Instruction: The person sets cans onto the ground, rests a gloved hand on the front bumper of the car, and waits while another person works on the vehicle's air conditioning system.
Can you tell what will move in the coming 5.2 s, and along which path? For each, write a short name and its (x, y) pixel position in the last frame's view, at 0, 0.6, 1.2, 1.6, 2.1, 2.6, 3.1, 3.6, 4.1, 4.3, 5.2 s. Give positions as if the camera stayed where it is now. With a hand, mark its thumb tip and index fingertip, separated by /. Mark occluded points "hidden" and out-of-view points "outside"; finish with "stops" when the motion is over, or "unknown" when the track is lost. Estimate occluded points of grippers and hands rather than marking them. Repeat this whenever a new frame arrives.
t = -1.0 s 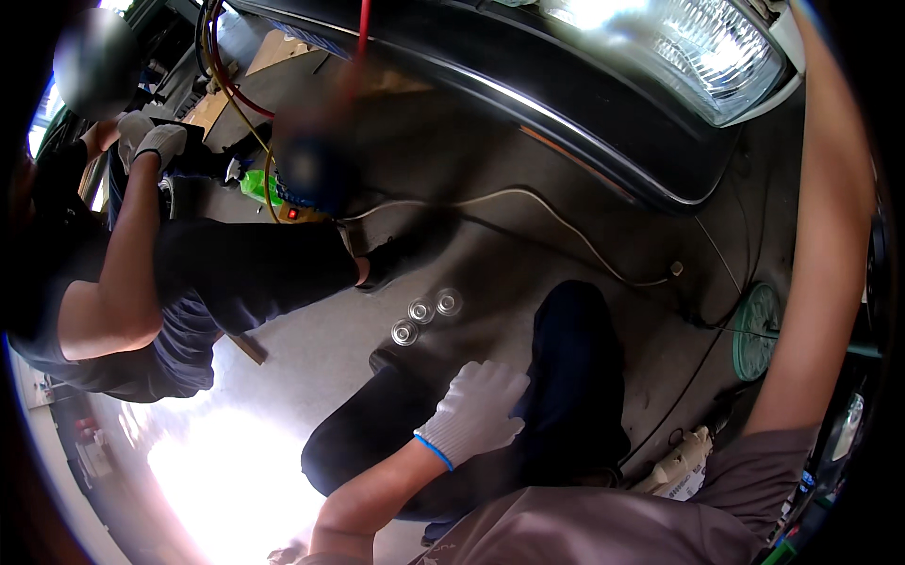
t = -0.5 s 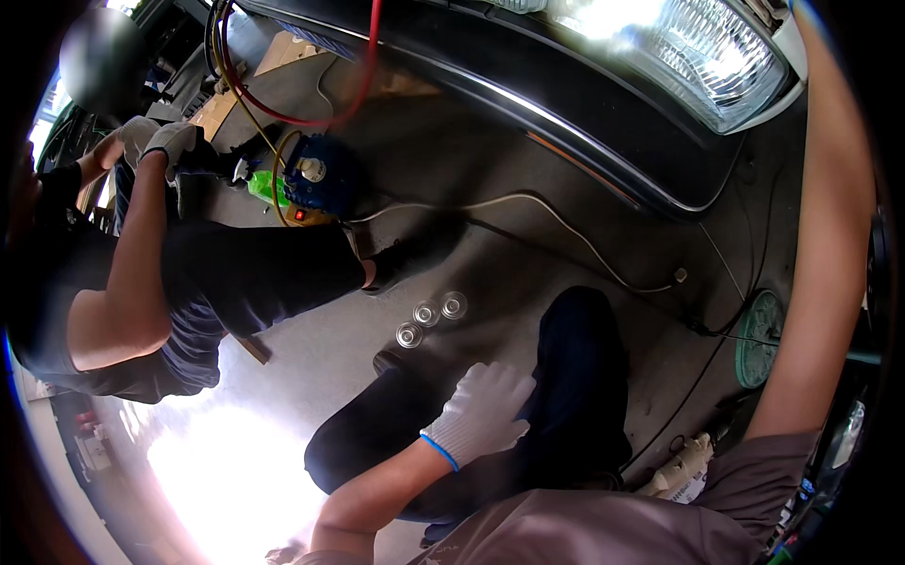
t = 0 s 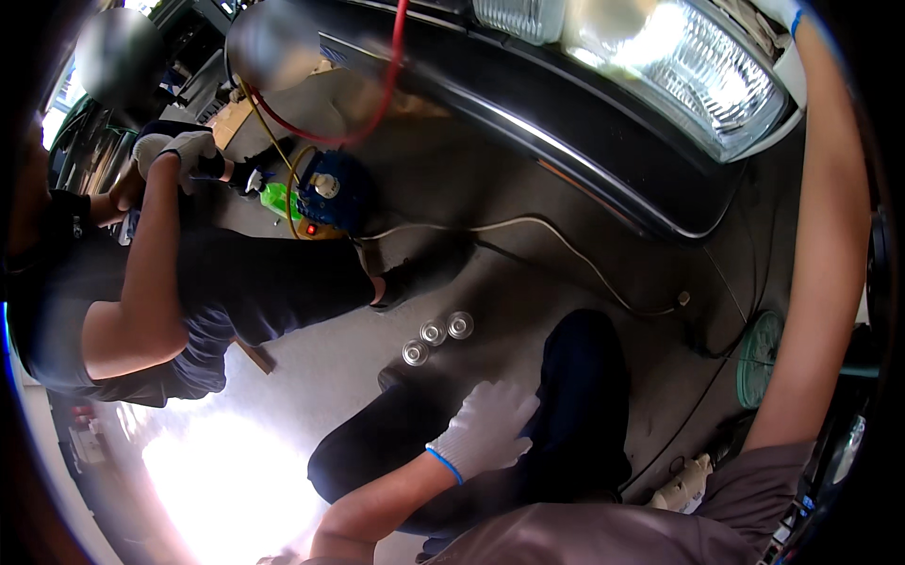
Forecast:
left hand: (526, 440)/(526, 408) (534, 435)/(535, 404) (529, 430)/(532, 404) (532, 447)/(534, 418) (533, 451)/(536, 419) (535, 426)/(534, 396) (531, 436)/(535, 403) (535, 431)/(542, 398) (535, 433)/(540, 400) (535, 439)/(538, 406) (497, 413)/(508, 386)

